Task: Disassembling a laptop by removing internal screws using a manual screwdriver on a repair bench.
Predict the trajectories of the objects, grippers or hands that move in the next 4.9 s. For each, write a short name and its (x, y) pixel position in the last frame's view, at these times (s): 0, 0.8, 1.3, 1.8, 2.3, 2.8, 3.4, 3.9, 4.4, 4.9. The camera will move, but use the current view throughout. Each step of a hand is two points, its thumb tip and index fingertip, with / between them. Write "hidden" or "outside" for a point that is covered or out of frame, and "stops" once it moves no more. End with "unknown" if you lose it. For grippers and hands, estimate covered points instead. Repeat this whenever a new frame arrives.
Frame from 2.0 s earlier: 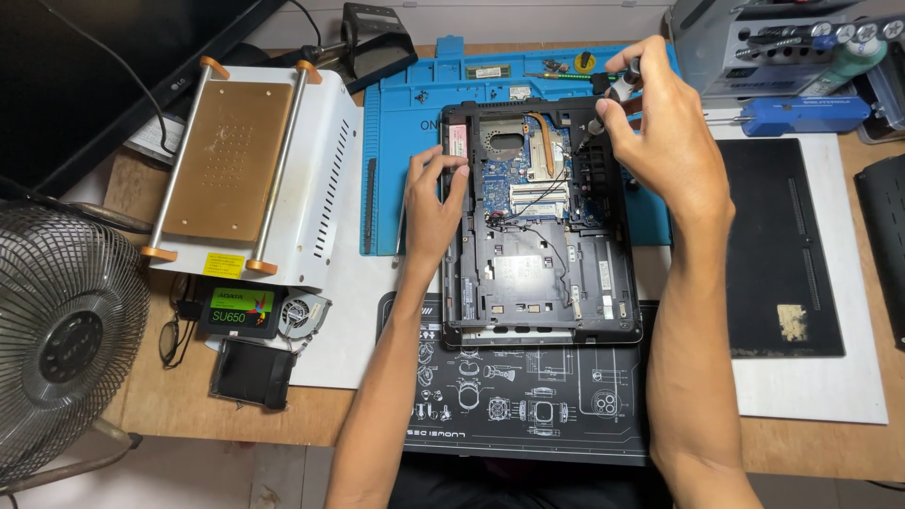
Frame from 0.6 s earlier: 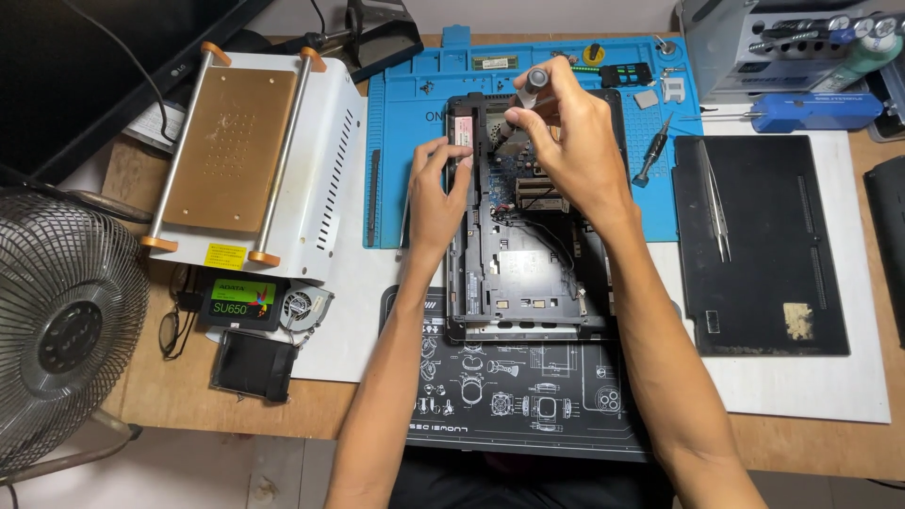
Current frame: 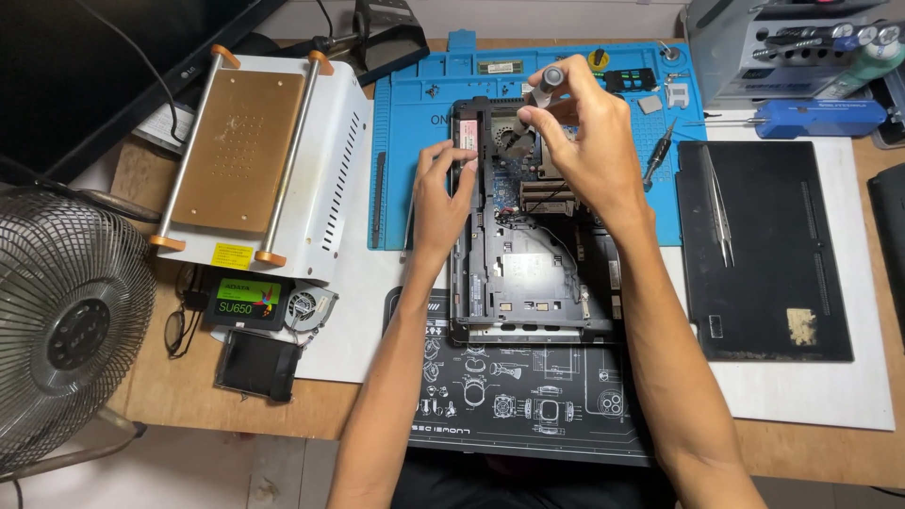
white and black precision screwdriver: (539, 98) (635, 61) (708, 52) (748, 215) (735, 318) (716, 319) (719, 324) (724, 321) (714, 329) (718, 333)
right hand: (520, 108)/(534, 88) (626, 59)/(637, 40) (761, 38)/(757, 9) (712, 225)/(746, 202) (708, 330)/(731, 304) (689, 330)/(710, 304) (687, 332)/(711, 308) (701, 321)/(728, 327) (682, 333)/(696, 319) (679, 325)/(687, 320)

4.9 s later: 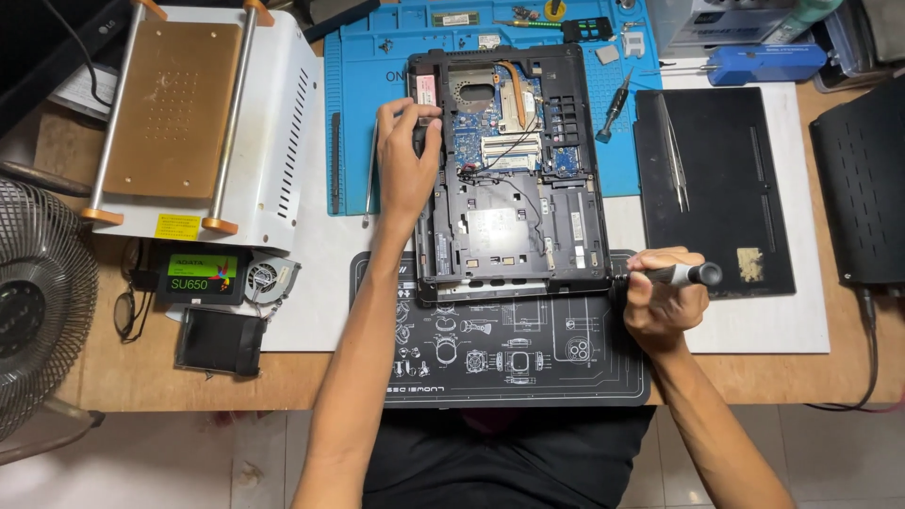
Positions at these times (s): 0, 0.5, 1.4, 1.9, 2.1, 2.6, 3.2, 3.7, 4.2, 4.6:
white and black precision screwdriver: (672, 274) (676, 272) (669, 279) (672, 276) (654, 278) (657, 271) (651, 278) stops
right hand: (635, 269)/(643, 265) (652, 277)/(654, 258) (645, 286)/(726, 283) (661, 275)/(705, 271) (654, 253)/(685, 283) (648, 296)/(669, 266) (637, 284)/(693, 298) (636, 290)/(685, 300) (638, 289)/(680, 287) (647, 280)/(694, 300)

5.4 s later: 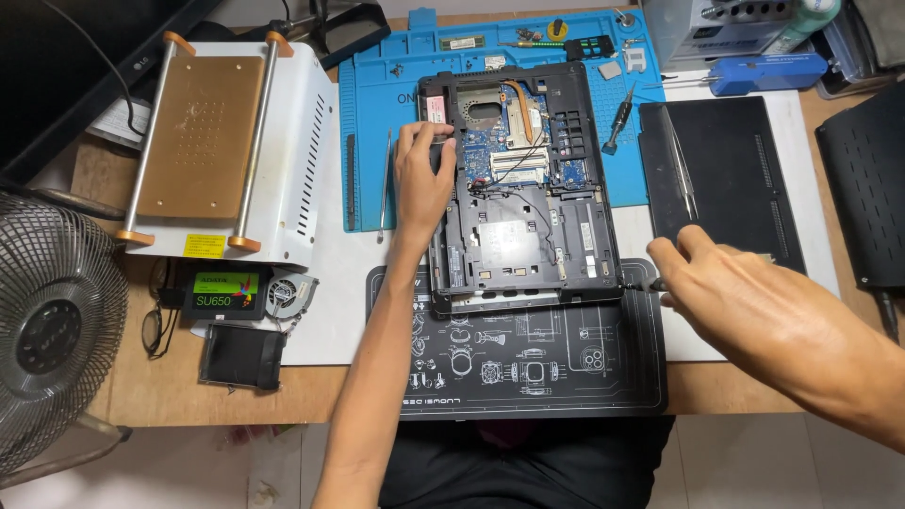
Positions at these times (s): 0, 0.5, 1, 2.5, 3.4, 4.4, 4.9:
white and black precision screwdriver: (670, 283) (660, 275) (661, 279) (666, 278) (691, 137) (627, 64) (612, 59)
right hand: (676, 303)/(667, 278) (697, 282)/(647, 270) (645, 293)/(694, 282) (691, 298)/(677, 288) (673, 153)/(682, 115) (623, 64)/(631, 34) (601, 52)/(616, 35)

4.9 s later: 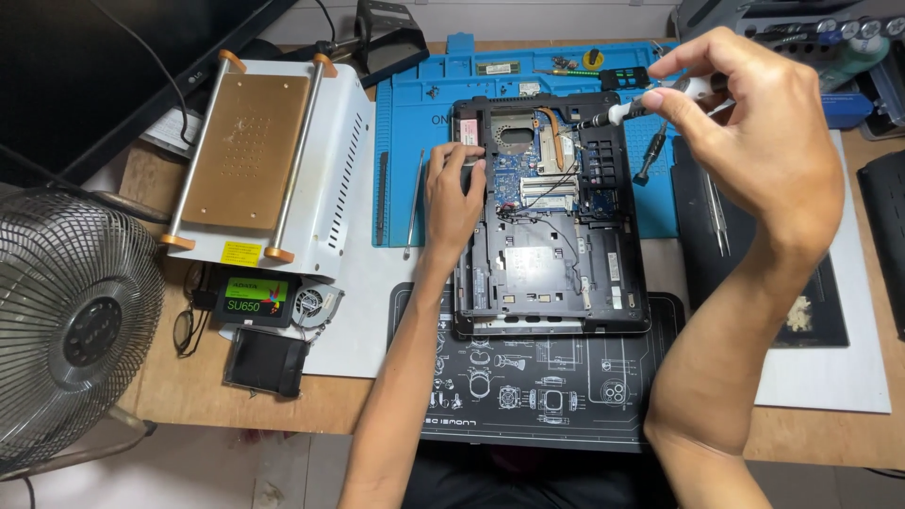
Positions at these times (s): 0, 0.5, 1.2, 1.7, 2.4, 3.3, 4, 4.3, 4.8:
white and black precision screwdriver: (653, 102) (658, 95) (653, 89) (660, 70) (668, 26) (689, 44) (649, 36) (663, 36) (661, 39)
left hand: (479, 163)/(482, 154) (519, 104)/(523, 99) (562, 129)/(569, 126) (570, 125)/(567, 131) (543, 101)/(538, 78) (470, 99)/(477, 104) stops
right hand: (642, 95)/(659, 79) (645, 84)/(655, 77) (645, 74)/(650, 70) (636, 78)/(693, 12) (673, 10)/outside (700, 31)/(760, 14) (667, 11)/outside (679, 15)/outside (670, 18)/(702, 8)

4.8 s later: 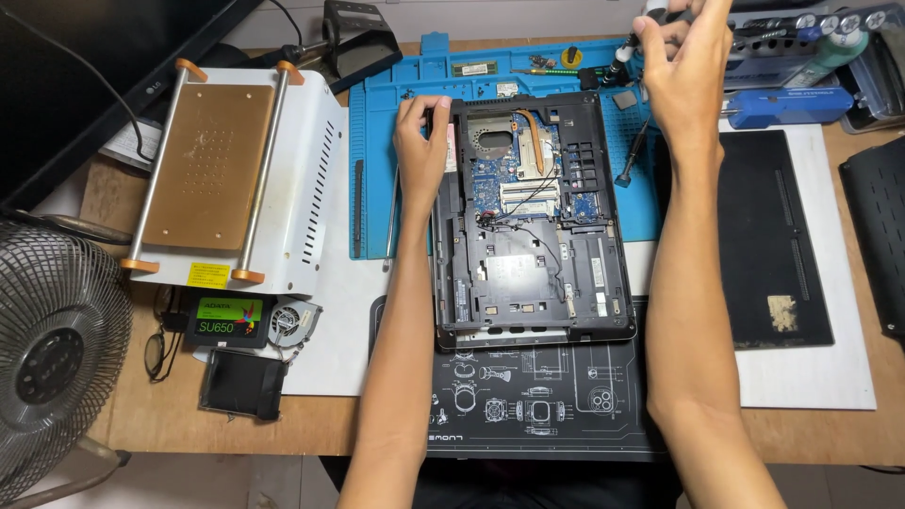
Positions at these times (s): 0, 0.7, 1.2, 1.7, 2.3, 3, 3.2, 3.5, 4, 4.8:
white and black precision screwdriver: (636, 37) (641, 38) (640, 38) (623, 34) (534, 45) (643, 40) (639, 37) (635, 23) (529, 39) (520, 41)
left hand: (444, 103)/(452, 110) (445, 102)/(452, 110) (445, 103)/(452, 111) (456, 106)/(461, 102) (483, 121)/(482, 121) (443, 94)/(454, 120) (443, 95)/(450, 117) (459, 107)/(458, 107) (465, 103)/(468, 101) (462, 102)/(468, 105)
right hand: (644, 14)/(677, 4) (652, 13)/(683, 2) (653, 14)/outside (639, 7)/outside (531, 34)/outside (656, 21)/outside (650, 22)/outside (621, 31)/outside (538, 19)/outside (531, 24)/outside

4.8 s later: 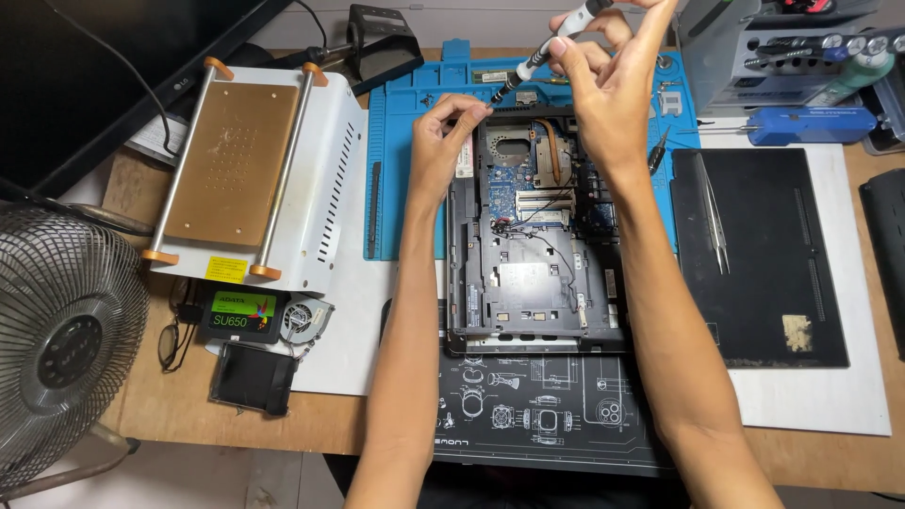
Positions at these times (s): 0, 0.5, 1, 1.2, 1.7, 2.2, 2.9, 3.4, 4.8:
white and black precision screwdriver: (546, 51) (546, 54) (536, 58) (526, 62) (504, 70) (436, 66) (455, 66) (524, 72) (511, 102)
left hand: (484, 109)/(490, 112) (488, 111)/(492, 114) (492, 117)/(494, 110) (498, 114)/(495, 95) (498, 104)/(500, 82) (455, 89)/(448, 71) (462, 90)/(459, 71) (510, 107)/(514, 83) (513, 136)/(502, 132)
right hand: (558, 35)/outside (550, 30)/outside (539, 40)/(592, 4) (524, 52)/(563, 20) (500, 75)/(531, 44) (555, 37)/(581, 14) (536, 49)/(559, 21) (507, 74)/(512, 65) (474, 124)/(530, 108)

